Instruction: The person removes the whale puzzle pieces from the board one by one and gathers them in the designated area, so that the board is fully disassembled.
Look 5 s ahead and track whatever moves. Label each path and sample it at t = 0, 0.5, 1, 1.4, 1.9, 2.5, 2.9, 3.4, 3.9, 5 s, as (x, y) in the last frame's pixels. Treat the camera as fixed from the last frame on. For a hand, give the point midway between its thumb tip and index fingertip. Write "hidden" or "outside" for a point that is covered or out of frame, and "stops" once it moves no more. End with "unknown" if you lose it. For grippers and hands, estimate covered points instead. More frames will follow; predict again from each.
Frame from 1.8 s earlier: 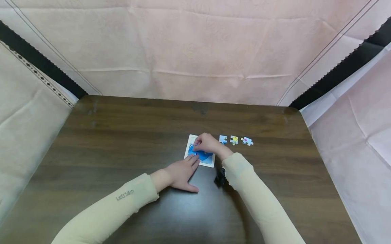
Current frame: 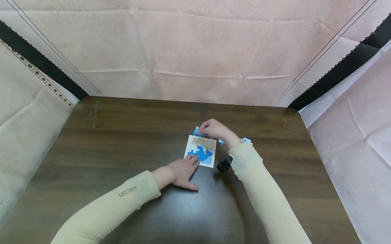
blue whale-head puzzle piece: (198, 132) (209, 134) (220, 139) (226, 146) (225, 151) (223, 153) (223, 153) (223, 153) hidden hidden
left hand: (199, 174) (198, 172) (199, 173) (207, 173) (205, 174) stops
right hand: (197, 134) (208, 136) (221, 141) (227, 149) (227, 153) (224, 148) (200, 144) (196, 146) (196, 148) (197, 149)

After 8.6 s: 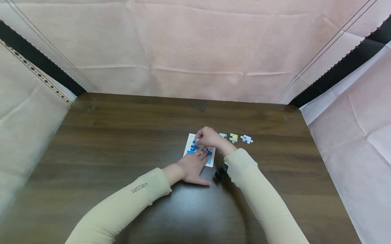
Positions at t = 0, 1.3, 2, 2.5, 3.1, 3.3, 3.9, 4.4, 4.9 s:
blue whale-body puzzle piece: (195, 144) (214, 139) (228, 142) (237, 147) (240, 151) stops
right hand: (193, 143) (214, 137) (228, 139) (237, 143) (239, 149) (239, 149) (236, 146) (211, 143) (204, 146)

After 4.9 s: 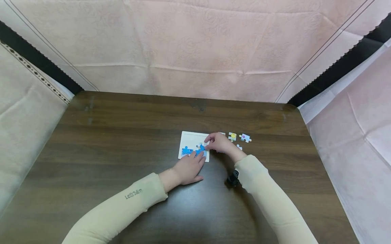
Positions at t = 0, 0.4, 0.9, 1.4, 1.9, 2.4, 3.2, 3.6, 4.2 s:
whale-tail puzzle piece: (202, 147) (202, 147) (201, 145) (203, 144) (208, 143) (220, 141) (238, 145) (247, 149) (251, 152)
right hand: (203, 145) (204, 147) (203, 144) (205, 142) (210, 141) (220, 140) (240, 144) (248, 148) (252, 151)

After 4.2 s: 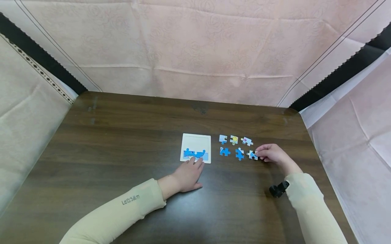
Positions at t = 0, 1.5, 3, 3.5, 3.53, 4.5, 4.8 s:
right hand: (254, 154) (221, 143) (185, 152) (185, 153) (185, 153) (187, 151) (187, 151)

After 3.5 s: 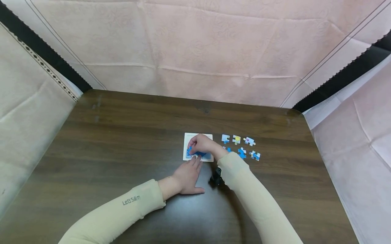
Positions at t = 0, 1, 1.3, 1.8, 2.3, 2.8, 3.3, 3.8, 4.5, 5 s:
blue and white corner puzzle piece: (190, 152) (192, 151) (192, 151) (192, 151) (191, 147) (199, 141) (205, 141) (215, 143) (227, 149) (230, 159)
right hand: (188, 152) (190, 149) (190, 150) (189, 149) (191, 147) (199, 141) (205, 140) (214, 141) (227, 148) (231, 157)

